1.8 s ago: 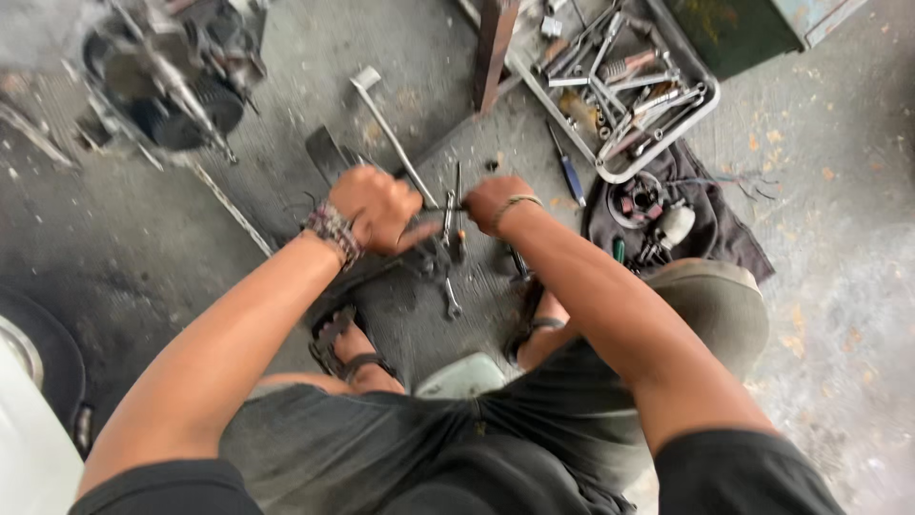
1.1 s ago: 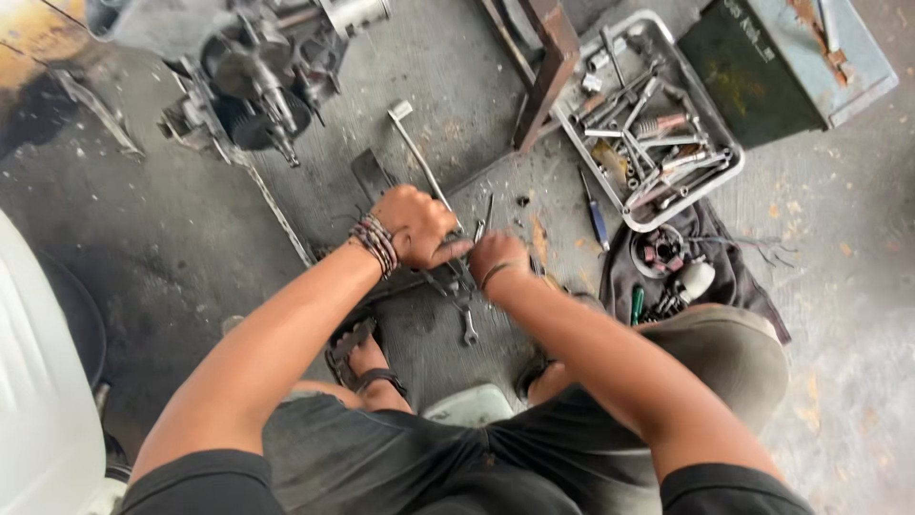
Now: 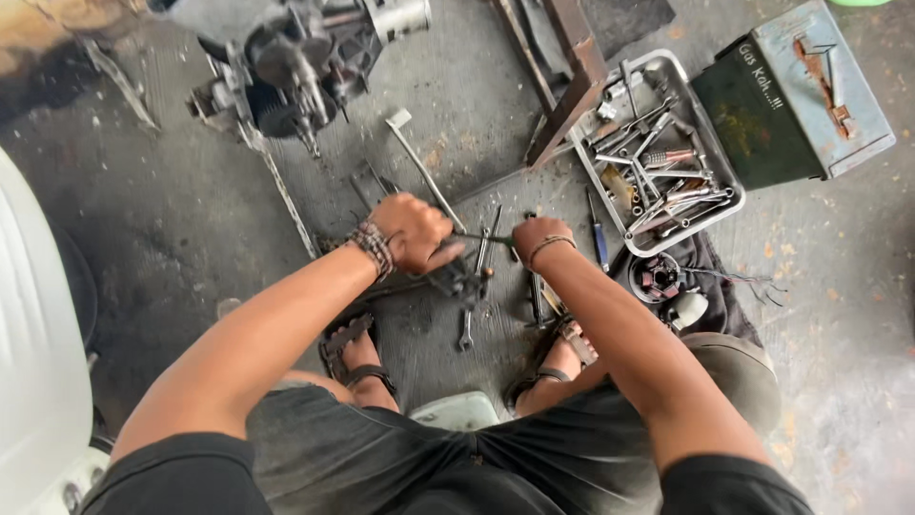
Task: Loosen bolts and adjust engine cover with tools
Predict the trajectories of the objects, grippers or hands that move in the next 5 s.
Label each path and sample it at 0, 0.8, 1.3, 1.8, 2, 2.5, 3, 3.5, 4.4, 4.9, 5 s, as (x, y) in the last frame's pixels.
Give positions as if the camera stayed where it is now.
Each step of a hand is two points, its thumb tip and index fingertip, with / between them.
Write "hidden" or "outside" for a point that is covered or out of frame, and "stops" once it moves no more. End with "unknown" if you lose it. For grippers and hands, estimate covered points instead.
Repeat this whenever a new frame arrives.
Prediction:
green-handled screwdriver: (509, 239) (491, 250) (495, 251) (484, 244) (504, 225) (499, 220) (494, 222) (477, 220) stops
right hand: (532, 247)/(534, 250) (504, 266)/(511, 268) (506, 262)/(512, 267) (496, 259)/(502, 260) (519, 231)/(531, 234) (522, 216)/(519, 216) (523, 228)/(522, 226) (494, 227)/(492, 225) (485, 234)/(484, 226) (471, 239)/(473, 232) (467, 241)/(467, 236)

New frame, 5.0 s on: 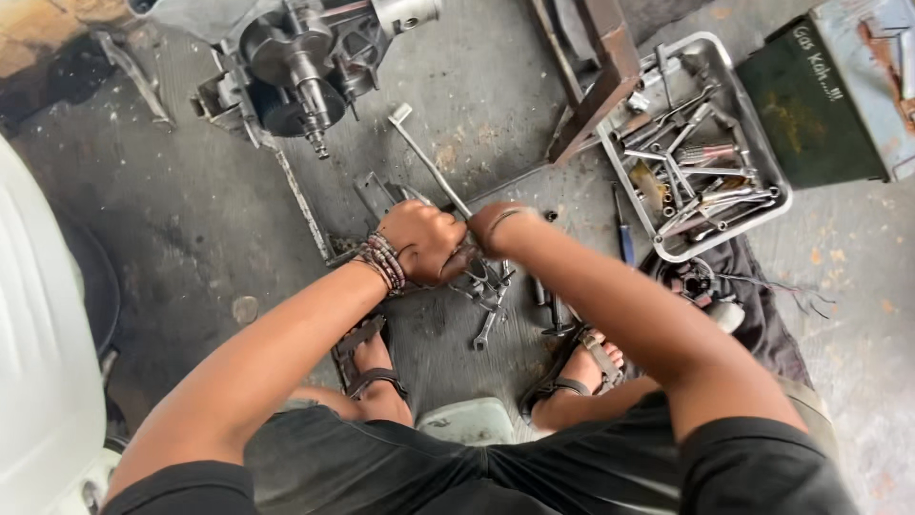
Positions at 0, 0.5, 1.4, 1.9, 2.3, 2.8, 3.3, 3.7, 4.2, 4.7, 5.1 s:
green-handled screwdriver: (487, 225) (489, 222) (480, 226) hidden hidden hidden (465, 201) (464, 201) (474, 199) (474, 204) (498, 216)
left hand: (478, 255)/(448, 242) (477, 255)/(452, 242) (473, 253)/(448, 240) (473, 252)/(450, 241) (472, 253)/(451, 240) (478, 256)/(455, 244) (483, 250)/(459, 244) (478, 249)/(456, 248) (489, 252)/(464, 244) (482, 254)/(458, 246) (493, 267)/(472, 254)
right hand: (480, 248)/(481, 241) (506, 228)/(506, 226) (495, 213)/(496, 217) (468, 216)/(474, 220) (399, 159)/(395, 151) (390, 151)/(395, 138) (436, 126)/(424, 107) (444, 129)/(431, 111) (456, 117)/(447, 107) (459, 129)/(448, 120) (501, 138)/(485, 135)

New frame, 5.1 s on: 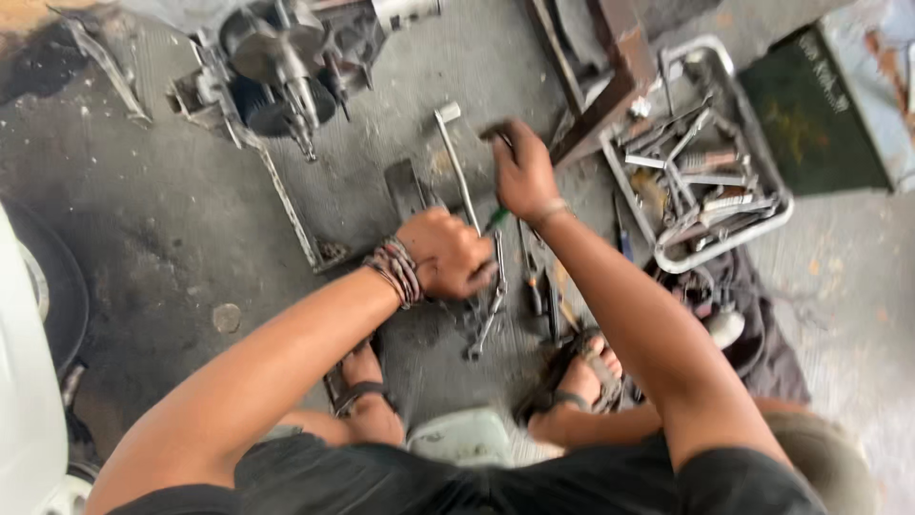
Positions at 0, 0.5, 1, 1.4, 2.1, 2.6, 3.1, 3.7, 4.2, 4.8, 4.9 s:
grey metal engine cover with kick-start lever: (446, 260) (443, 256) (440, 262) (440, 264) (444, 268) (446, 267) (442, 278) (438, 288) (432, 285) (423, 276) (422, 277)
green-handled screwdriver: (496, 220) (496, 219) (492, 230) (502, 233) (499, 244) (496, 252) (537, 260) (563, 274) (554, 305) (543, 291) (542, 295)
left hand: (492, 275)/(469, 261) (492, 272)/(469, 258) (484, 273)/(461, 264) (483, 277)/(460, 266) (485, 279)/(457, 274) (481, 275)/(456, 264) (483, 274)/(458, 273) (479, 281)/(457, 270) (462, 291)/(432, 273) (413, 284)/(382, 272) (411, 283)/(382, 274)
right hand: (500, 137)/(482, 133) (501, 134)/(488, 129) (494, 142)/(483, 137) (513, 155)/(503, 158) (471, 166)/(455, 160) (492, 172)/(481, 164) (599, 165)/(587, 153) (619, 215)/(618, 219) (566, 311)/(574, 309) (550, 312)/(553, 298) (550, 314)/(551, 299)

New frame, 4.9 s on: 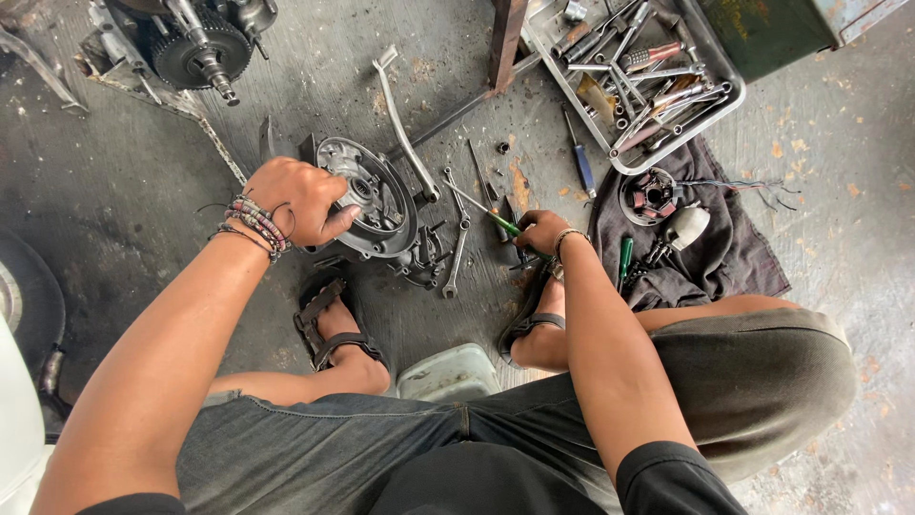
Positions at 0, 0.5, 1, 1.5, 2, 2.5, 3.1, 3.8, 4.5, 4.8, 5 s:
grey metal engine cover with kick-start lever: (365, 205) (365, 206) (365, 204) (371, 206) (367, 210) (371, 205) (391, 198) (421, 178) (444, 160) (456, 158) (461, 161)
green-handled screwdriver: (502, 222) (505, 218) (513, 215) (499, 210) (478, 225) (456, 241) stops
left hand: (353, 211)/(324, 207) (357, 211)/(324, 205) (357, 209)/(324, 205) (356, 217)/(326, 205) (337, 189)/(294, 140) (294, 178)/(254, 150) (295, 189)/(270, 199) (354, 178)/(344, 181) (399, 157)/(387, 162) (420, 159)/(408, 160) (429, 156)/(419, 159)
right hand: (517, 244)/(518, 231) (520, 235)/(521, 222) (524, 234)/(527, 223) (504, 226)/(517, 222) (424, 180)/(426, 199) (439, 178)/(443, 191) (452, 193)/(467, 167) (455, 169)/(475, 138) (453, 163)/(466, 125) (457, 163)/(470, 127) (459, 173)/(475, 139)

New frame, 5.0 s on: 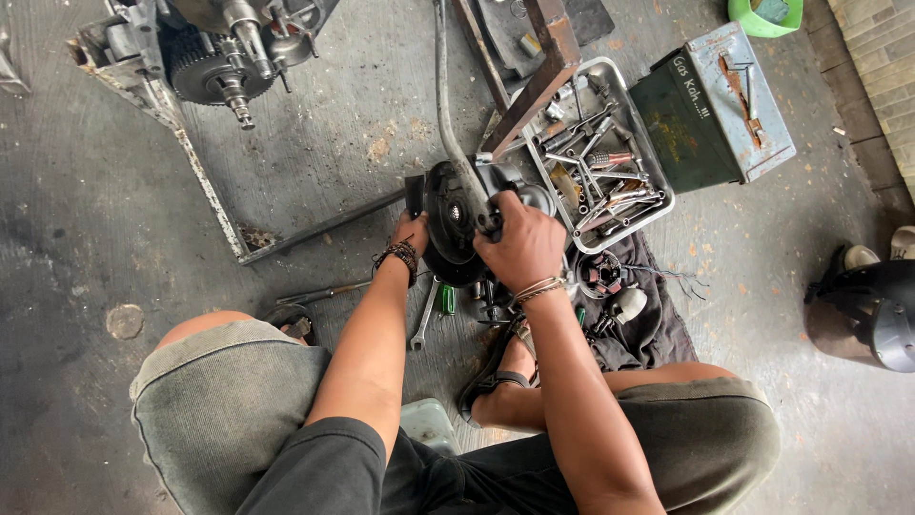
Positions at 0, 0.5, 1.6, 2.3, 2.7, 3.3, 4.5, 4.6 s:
grey metal engine cover with kick-start lever: (465, 223) (459, 232) (410, 263) (396, 280) (360, 292) (332, 284) (405, 249) (408, 252)
green-handled screwdriver: (446, 293) (446, 293) (446, 293) (446, 293) (446, 293) (446, 293) (447, 274) (448, 278)
left hand: (426, 211)/(410, 211) (430, 213)/(414, 215) (411, 298)/(410, 256) (419, 314)/(366, 259) (372, 323)/(325, 295) (310, 305)/(274, 279) (405, 283)/(370, 235) (409, 284)/(374, 237)
right hand: (477, 237)/(497, 210) (449, 243)/(480, 226) (393, 212)/(435, 197) (404, 225)/(416, 209) (369, 255)/(381, 232) (355, 313)/(372, 235) (441, 290)/(466, 273) (442, 296)/(459, 283)

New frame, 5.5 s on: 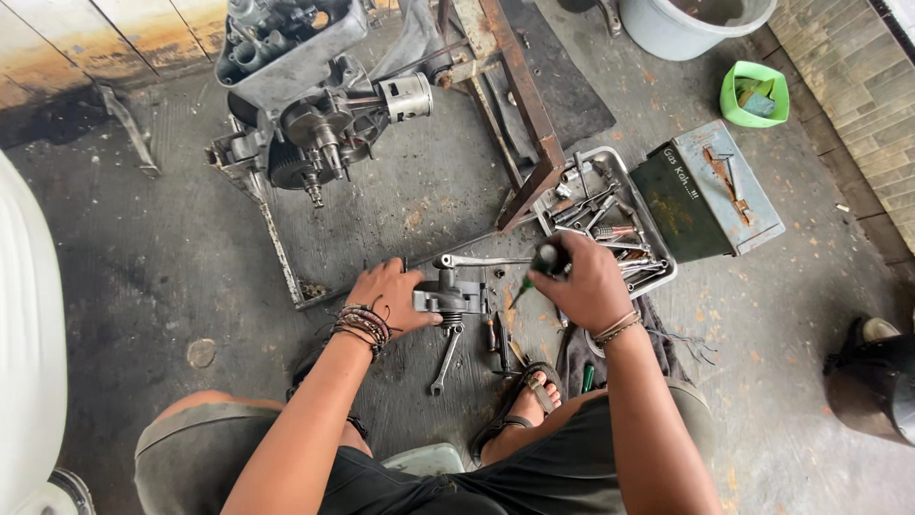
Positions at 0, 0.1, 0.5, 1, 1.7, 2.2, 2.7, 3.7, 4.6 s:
green-handled screwdriver: (526, 285) (516, 265) (500, 238) (488, 221) (473, 282) (474, 216) (506, 245) (494, 253) (446, 221)
left hand: (438, 317)/(418, 282) (440, 316)/(420, 283) (442, 316)/(418, 288) (443, 312)/(418, 287) (438, 292)/(400, 284) (447, 308)/(416, 289) (447, 306)/(415, 285) (451, 309)/(412, 299) (452, 301)/(413, 294)
right hand: (539, 278)/(546, 246) (526, 258)/(539, 230) (501, 244)/(509, 214) (488, 220)/(503, 195) (472, 288)/(475, 285) (486, 165)/(486, 165) (540, 222)/(538, 217) (542, 214)/(519, 248) (448, 160)/(439, 197)

